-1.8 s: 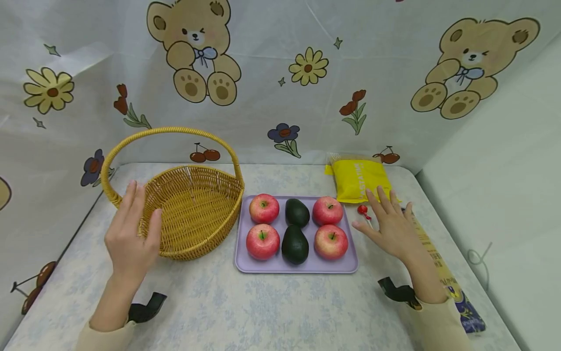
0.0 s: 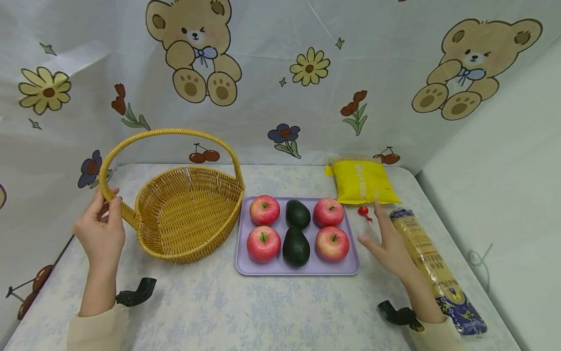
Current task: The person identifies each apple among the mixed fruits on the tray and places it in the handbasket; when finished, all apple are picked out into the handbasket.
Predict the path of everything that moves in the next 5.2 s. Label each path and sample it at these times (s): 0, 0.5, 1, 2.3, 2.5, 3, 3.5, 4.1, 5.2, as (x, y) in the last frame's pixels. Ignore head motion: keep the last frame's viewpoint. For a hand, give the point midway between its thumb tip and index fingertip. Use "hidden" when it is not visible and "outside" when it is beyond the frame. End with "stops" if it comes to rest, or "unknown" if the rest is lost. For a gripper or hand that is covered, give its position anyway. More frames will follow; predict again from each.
red apple: (332, 244) (332, 244) (332, 244) (332, 244) (332, 244) (333, 244) (333, 242) (304, 216) (197, 191)
right hand: (371, 219) (356, 228) (348, 233) (337, 243) (336, 243) (336, 242) (335, 241) (305, 214) (197, 189)

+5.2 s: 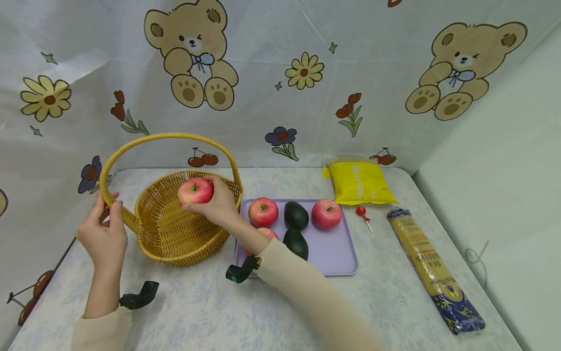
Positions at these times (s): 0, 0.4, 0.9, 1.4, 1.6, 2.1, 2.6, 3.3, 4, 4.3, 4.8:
red apple: (195, 193) (186, 198) (183, 200) (180, 203) (176, 204) stops
right hand: (195, 192) (185, 196) (183, 200) (182, 204) (182, 203) (180, 205) (179, 200) (193, 219) (292, 213) (329, 199) (346, 195)

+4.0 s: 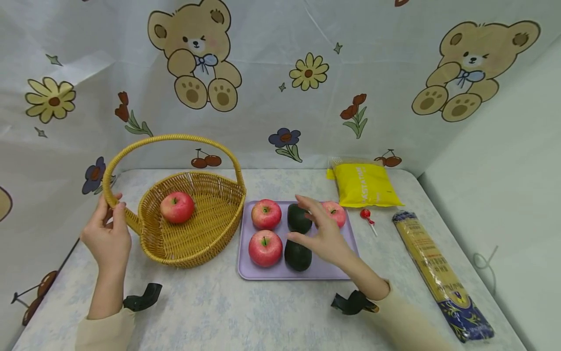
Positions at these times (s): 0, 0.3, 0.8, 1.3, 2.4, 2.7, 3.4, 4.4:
right hand: (295, 216) (333, 202) (350, 198) (345, 201) (340, 209) stops

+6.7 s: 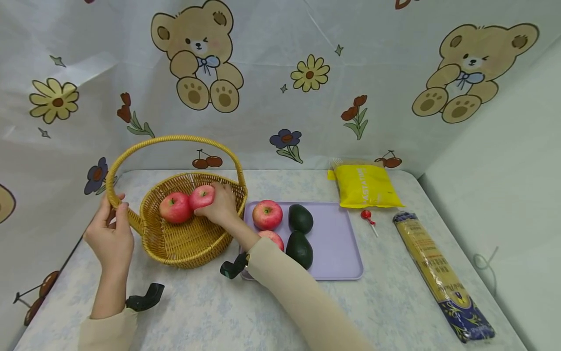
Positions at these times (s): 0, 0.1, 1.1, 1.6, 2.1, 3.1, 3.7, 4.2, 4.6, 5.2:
right hand: (205, 197) (205, 197) (208, 196) (208, 196) (207, 193) (228, 210) (284, 218) (280, 224) (277, 228) (272, 234)

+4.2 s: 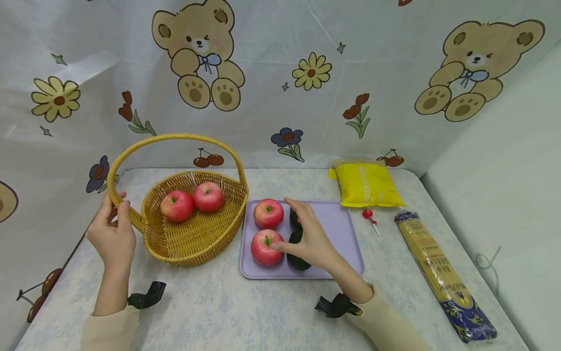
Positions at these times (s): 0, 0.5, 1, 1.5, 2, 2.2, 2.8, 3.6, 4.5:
right hand: (281, 223) (279, 227) (273, 233) (271, 236) (269, 242) (268, 244) (267, 249) (267, 248) (266, 238)

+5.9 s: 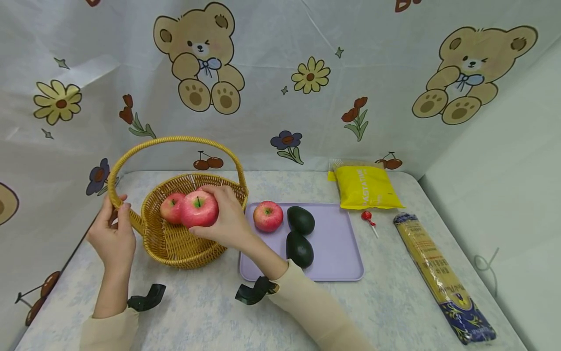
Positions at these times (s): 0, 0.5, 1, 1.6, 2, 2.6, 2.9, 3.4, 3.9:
red apple: (199, 211) (179, 225) (173, 235) stops
right hand: (198, 209) (179, 226) (173, 235) (176, 235) (178, 237) (179, 236) (178, 233) (197, 225) (247, 208)

